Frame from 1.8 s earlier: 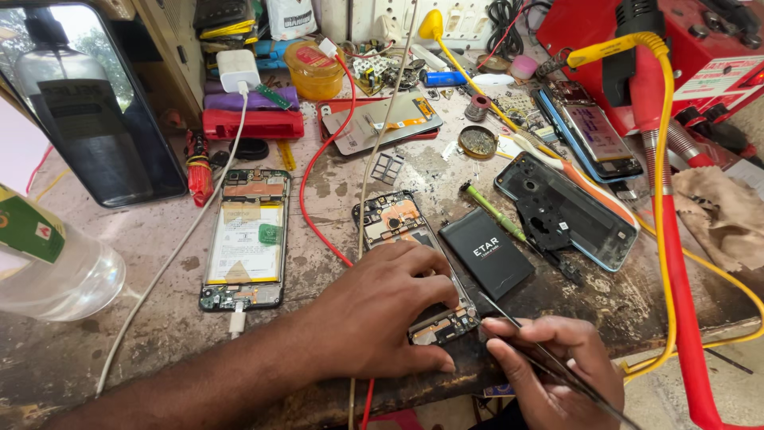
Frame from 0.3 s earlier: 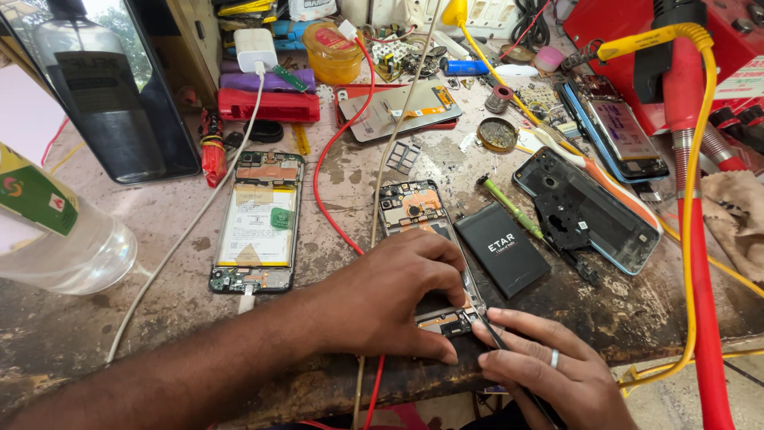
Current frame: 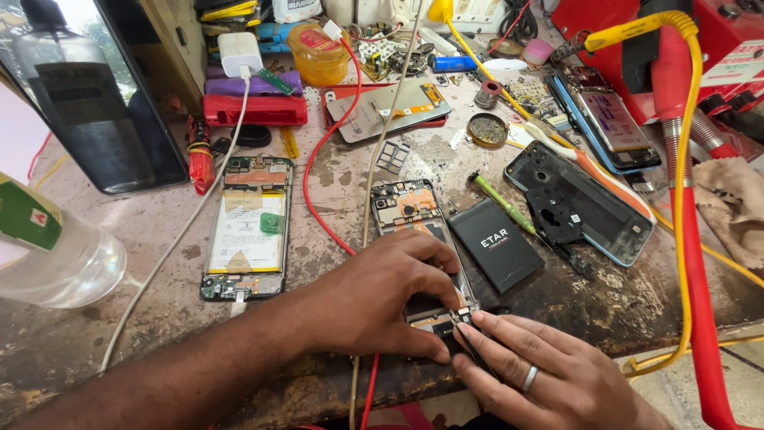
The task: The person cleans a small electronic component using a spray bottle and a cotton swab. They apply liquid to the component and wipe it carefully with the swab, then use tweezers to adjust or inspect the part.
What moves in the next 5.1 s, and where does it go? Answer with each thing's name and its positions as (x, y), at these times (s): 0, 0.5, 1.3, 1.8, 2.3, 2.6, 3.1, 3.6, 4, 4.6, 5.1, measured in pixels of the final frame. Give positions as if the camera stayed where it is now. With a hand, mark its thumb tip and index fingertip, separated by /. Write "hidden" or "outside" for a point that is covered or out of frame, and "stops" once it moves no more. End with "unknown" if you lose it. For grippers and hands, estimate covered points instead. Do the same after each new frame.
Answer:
metal tweezers: (476, 352) (542, 360) (541, 368) (543, 373) (586, 328) (547, 383) (496, 356) (512, 374) (485, 369) (498, 358) (480, 379)
left hand: (439, 358)/(453, 310) (443, 364)/(455, 309) (460, 311)/(457, 301) (444, 323)/(451, 316) (453, 311)/(452, 304) (451, 308)/(454, 302) (452, 307)/(458, 305) (455, 311)/(459, 306) (455, 311)/(460, 306) (454, 313)/(462, 309) (442, 351)/(467, 315)
right hand: (486, 377)/(468, 356) (513, 352)/(514, 329) (499, 354)/(504, 328) (493, 362)/(497, 332) (531, 320)/(535, 300) (501, 359)/(517, 345) (486, 371)/(484, 365) (481, 365)/(488, 358) (467, 387)/(467, 384) (481, 374)/(476, 373) (461, 391)/(459, 388)

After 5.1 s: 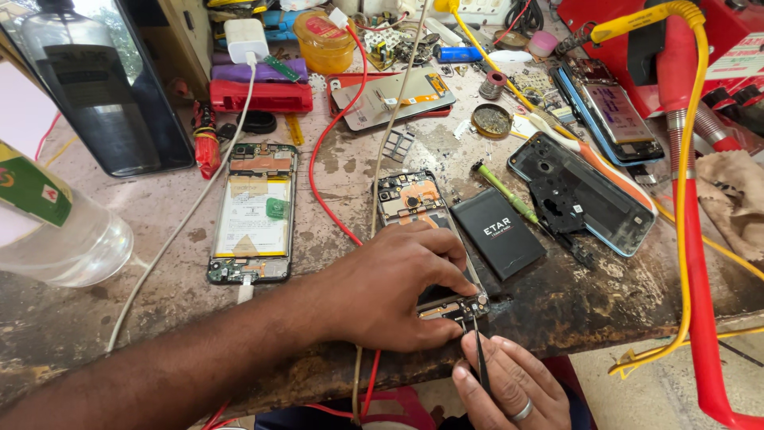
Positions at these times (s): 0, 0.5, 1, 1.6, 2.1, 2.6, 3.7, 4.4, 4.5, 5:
metal tweezers: (482, 362) (513, 360) (511, 363) (495, 361) (490, 359) (489, 354) (577, 348) (505, 339) (558, 375) (485, 350)
right hand: (463, 374)/(462, 370) (486, 364)/(495, 363) (487, 367)/(493, 368) (489, 373)/(474, 368) (470, 372)/(469, 367) (477, 369)/(474, 367) (499, 341)/(497, 324) (486, 357)/(491, 352) (487, 351)/(496, 338) (484, 365)/(472, 359)

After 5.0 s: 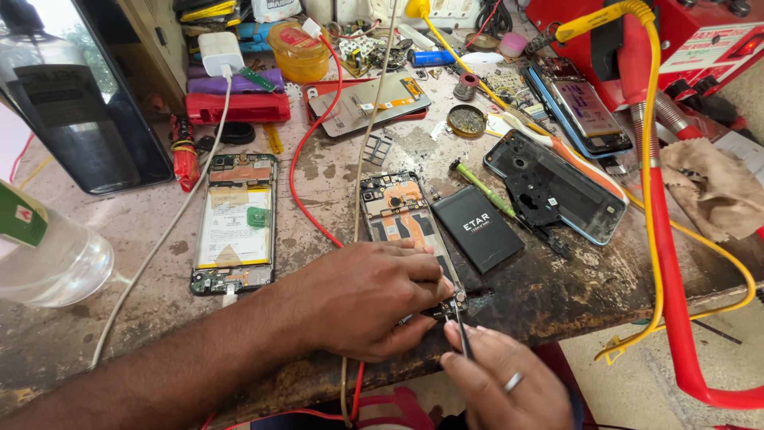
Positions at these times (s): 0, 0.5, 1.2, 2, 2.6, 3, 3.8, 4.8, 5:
metal tweezers: (464, 342) (459, 357) (510, 373) (468, 354) (472, 350) (565, 347) (554, 190) hidden hidden
opened phone frame with copper ribbon cables: (407, 240) (408, 240) (408, 241) (409, 243) (409, 248) (412, 256) (412, 256) (551, 161) (557, 161)
small black circuit board: (444, 308) (446, 308) (445, 308) (446, 309) (447, 314) (449, 243) (362, 110) (418, 200) (433, 203)
left hand: (423, 330)/(441, 299) (426, 330)/(445, 296) (424, 329)/(446, 295) (422, 330)/(442, 299) (424, 324)/(437, 308) (427, 265)/(429, 251) (346, 144)/(352, 154) (394, 208)/(399, 221) (404, 218)/(404, 229)
right hand: (467, 357)/(455, 352) (442, 370)/(442, 363) (490, 350)/(487, 355) (436, 390)/(449, 361) (445, 388)/(454, 361) (540, 346)/(577, 336) (500, 240)/(529, 219) (534, 192)/(577, 155) (532, 185)/(573, 156)

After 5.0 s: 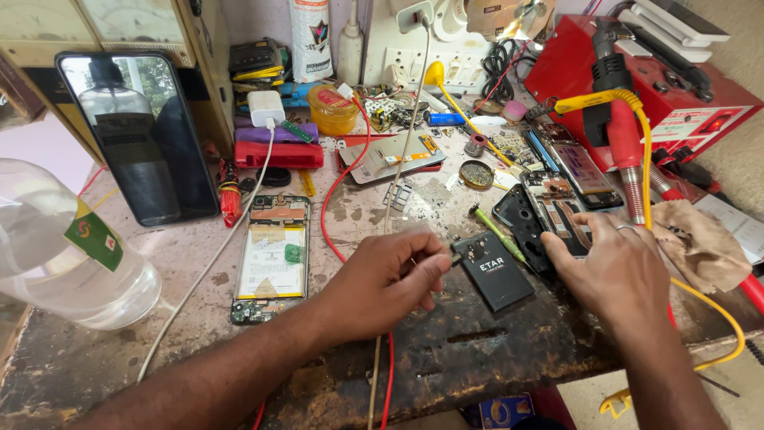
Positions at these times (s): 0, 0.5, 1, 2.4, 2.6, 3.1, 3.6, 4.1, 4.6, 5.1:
small black circuit board: (468, 251) (477, 246) (482, 253) (472, 250) (488, 249) (482, 254) (481, 258) (484, 257) (484, 262) (478, 260)
left hand: (444, 262)/(442, 271) (455, 238)/(454, 248) (458, 241)/(472, 238) (454, 245)/(465, 252) (450, 246)/(449, 231) (464, 256)/(464, 239) (456, 243)/(458, 229) (467, 267)/(469, 243) (466, 264)/(471, 245) (459, 248)/(457, 253)
right hand: (544, 239)/(578, 216) (487, 258)/(493, 238) (487, 269)/(502, 256) (473, 260)/(481, 257) (481, 255)/(494, 250) (489, 265)/(500, 252) (491, 266)/(501, 245) (489, 272)/(504, 246) (486, 279)/(501, 257) (493, 271)/(498, 250)

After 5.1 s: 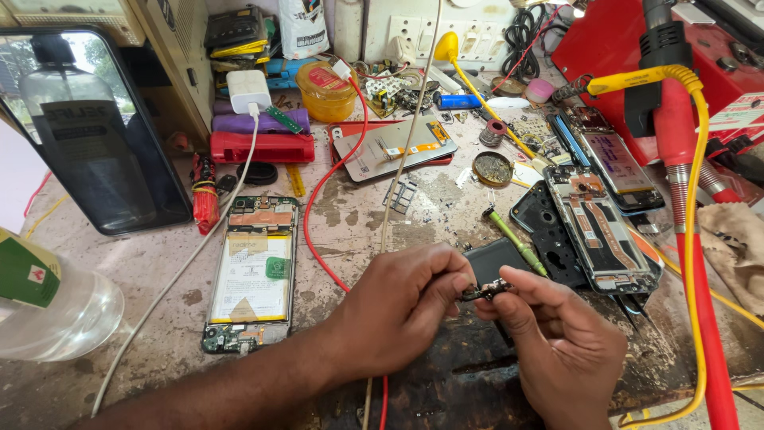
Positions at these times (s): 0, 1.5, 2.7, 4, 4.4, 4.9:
small black circuit board: (485, 290) (428, 199) (422, 201) (358, 174) (344, 171) (367, 184)
clear spray bottle with black nozzle: (44, 300) (44, 300) (44, 300) (44, 300) outside (514, 207)
left hand: (461, 281)/(459, 286) (394, 213)/(401, 189) (390, 223)/(396, 199) (360, 179)/(364, 159) (351, 180)/(351, 134) (337, 164)/(357, 134)
right hand: (503, 301)/(509, 273) (456, 215)/(463, 191) (451, 211)/(466, 196) unknown

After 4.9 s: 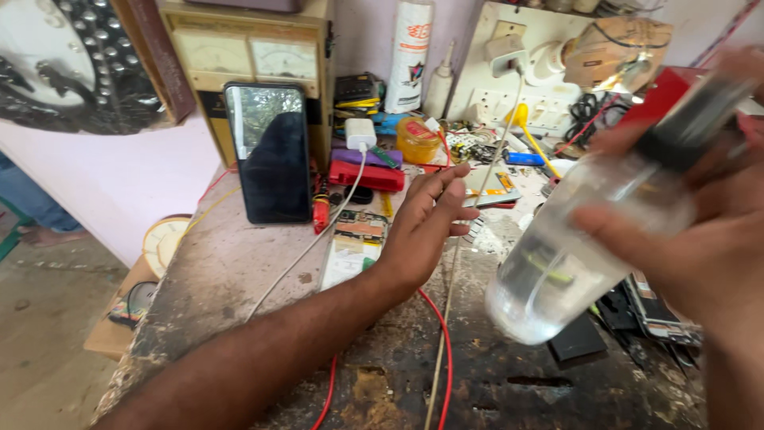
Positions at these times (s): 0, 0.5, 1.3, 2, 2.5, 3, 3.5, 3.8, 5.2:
small black circuit board: (472, 208) (510, 222) (521, 230) hidden hidden hidden hidden hidden hidden
clear spray bottle with black nozzle: (591, 239) (530, 279) (538, 282) (542, 284) (540, 286) (542, 288) (545, 287) (542, 287) (536, 285)
clear plastic bottle cap: (714, 96) (604, 209) (607, 220) (616, 223) (611, 218) (611, 228) (630, 227) (619, 223) hidden
left hand: (454, 190)/(465, 171) (553, 355)/(540, 241) (551, 355)/(554, 246) (557, 354)/(557, 249) (561, 354)/(562, 250) (560, 354)/(558, 253) (564, 355)/(564, 250) (558, 348)/(555, 254) (564, 372)/(564, 247)
right hand: (576, 203)/(637, 110) (570, 227)/(604, 177) (632, 270)/(620, 222) (617, 262)/(594, 211) (631, 262)/(642, 220) (608, 272)/(611, 225) (623, 274)/(587, 227) (614, 271)/(609, 232) outside

